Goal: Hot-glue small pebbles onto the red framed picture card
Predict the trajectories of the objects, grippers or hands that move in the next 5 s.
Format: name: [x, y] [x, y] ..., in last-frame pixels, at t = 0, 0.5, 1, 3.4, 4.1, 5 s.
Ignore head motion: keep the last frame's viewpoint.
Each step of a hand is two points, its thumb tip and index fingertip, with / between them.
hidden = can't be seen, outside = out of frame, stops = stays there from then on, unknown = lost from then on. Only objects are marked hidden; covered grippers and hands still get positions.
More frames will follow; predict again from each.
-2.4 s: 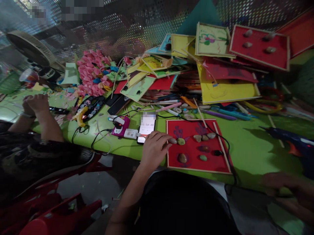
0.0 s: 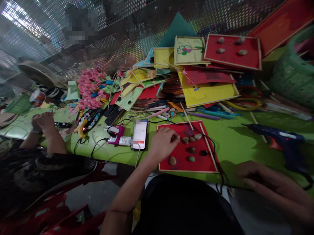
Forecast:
small pale pebble: hidden [176, 139] [178, 138] [170, 130] stops
left hand: [179, 140]/[177, 139] [172, 134]/[175, 133] [178, 140]/[177, 139] [167, 133]/[172, 126] [165, 130]/[173, 123] [164, 129]/[171, 128]
right hand: [246, 183]/[238, 175] [246, 178]/[240, 173] [246, 180]/[241, 171] [267, 144]/[282, 144] [170, 131]/[178, 134] [173, 131]/[178, 134]

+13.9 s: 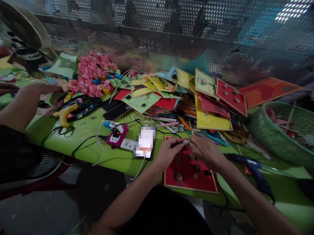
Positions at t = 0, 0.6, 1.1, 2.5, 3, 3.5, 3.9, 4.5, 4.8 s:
right hand: [190, 143]/[193, 148] [189, 143]/[192, 148] [191, 140]/[190, 148] [188, 142]/[194, 149] [190, 141]/[191, 148] [191, 139]/[189, 138] [197, 140]/[195, 145] [220, 177]/[214, 175] [191, 142]/[196, 149]

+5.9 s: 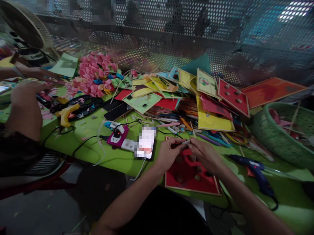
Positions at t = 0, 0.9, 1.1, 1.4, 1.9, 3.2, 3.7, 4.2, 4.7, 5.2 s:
small pale pebble: [186, 142] [186, 142] [186, 142] [187, 142] [185, 142] [184, 141] [182, 139] [181, 135] [181, 135] [183, 138]
blue hot glue gun: [252, 166] [252, 166] [252, 166] [252, 166] [252, 166] [252, 166] [252, 166] [252, 166] [263, 166] [282, 167]
left hand: [187, 145]/[186, 141] [187, 144]/[186, 141] [187, 144]/[186, 141] [187, 144]/[187, 141] [186, 144]/[185, 141] [186, 142]/[184, 139] [185, 140]/[182, 135] [181, 138]/[179, 133] [182, 141]/[180, 133] [186, 142]/[182, 133]
right hand: [188, 144]/[191, 150] [188, 143]/[191, 150] [189, 144]/[191, 150] [189, 143]/[190, 150] [188, 143]/[191, 150] [188, 142]/[189, 148] [201, 145]/[198, 148] outside unknown

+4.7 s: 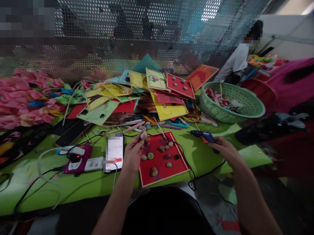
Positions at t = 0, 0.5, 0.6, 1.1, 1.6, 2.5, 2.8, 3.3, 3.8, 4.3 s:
blue hot glue gun: [207, 136] [211, 133] [213, 130] [184, 137] [178, 137] [176, 137] [176, 137] [175, 139] [176, 138] [177, 136]

